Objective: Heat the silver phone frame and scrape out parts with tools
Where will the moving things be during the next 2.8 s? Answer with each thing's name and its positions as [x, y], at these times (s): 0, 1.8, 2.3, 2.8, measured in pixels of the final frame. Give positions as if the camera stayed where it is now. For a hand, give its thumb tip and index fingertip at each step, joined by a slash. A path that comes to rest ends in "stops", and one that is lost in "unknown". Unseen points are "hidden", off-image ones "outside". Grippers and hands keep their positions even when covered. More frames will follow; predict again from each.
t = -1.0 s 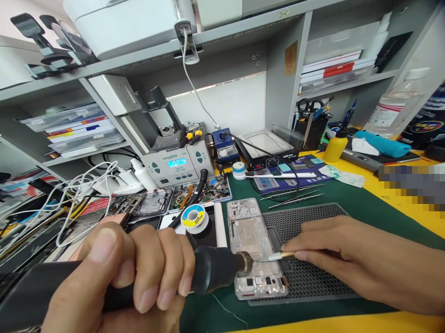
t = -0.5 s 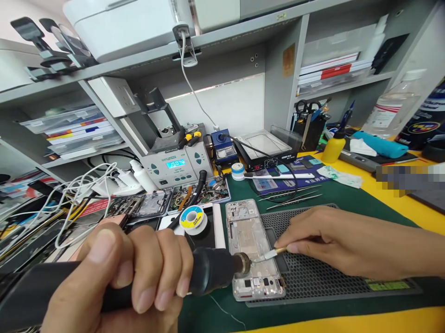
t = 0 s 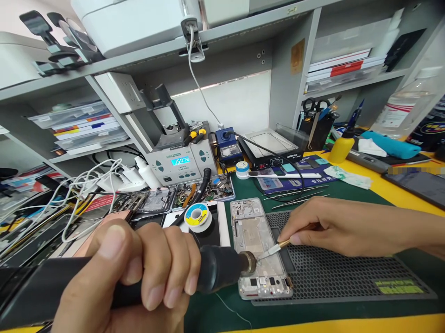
gold-handled scraper knife: [282, 245] [278, 243] [280, 243] [283, 232]
right hand: [292, 243]/[280, 250] [291, 245]/[276, 247] [290, 245]/[277, 247] [289, 237]/[284, 237]

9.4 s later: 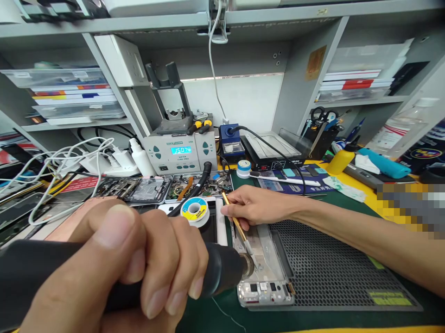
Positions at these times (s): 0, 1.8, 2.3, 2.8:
gold-handled scraper knife: [238, 228] [240, 226] [242, 228] [271, 201]
right hand: [218, 216]/[239, 221] [215, 215]/[242, 221] [215, 219]/[242, 223] [253, 188]/[273, 196]

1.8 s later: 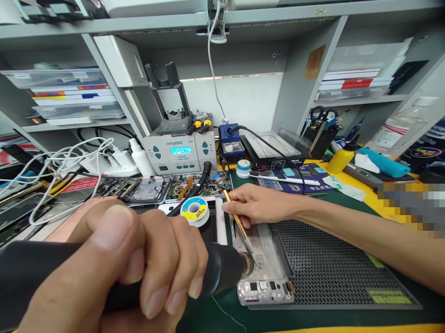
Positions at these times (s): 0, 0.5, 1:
gold-handled scraper knife: [240, 226] [242, 227] [270, 201]
right hand: [214, 215]/[241, 220] [215, 218]/[241, 222] [252, 187]/[272, 196]

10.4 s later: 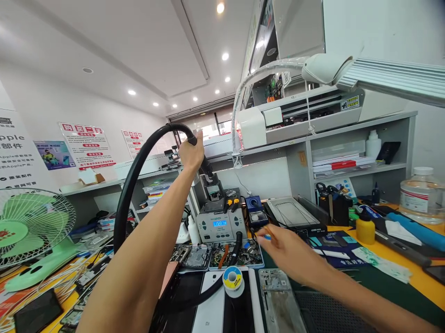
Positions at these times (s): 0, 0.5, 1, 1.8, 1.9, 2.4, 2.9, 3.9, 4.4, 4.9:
black hot air gun with hose: [202, 160] [198, 162] [199, 158] [201, 162] [202, 162] [202, 160] [202, 160] [199, 159] [199, 161] [208, 171]
gold-handled scraper knife: [268, 238] hidden hidden hidden hidden hidden hidden [250, 269] [315, 260] [342, 261]
left hand: [202, 135]/[199, 142] [195, 134]/[196, 145] [200, 136]/[200, 144] [203, 138]/[201, 147] [204, 138]/[201, 147] [204, 137]/[202, 146] [204, 138]/[202, 146] [199, 137]/[195, 143] [201, 148]/[196, 149] [208, 159]/[200, 161]

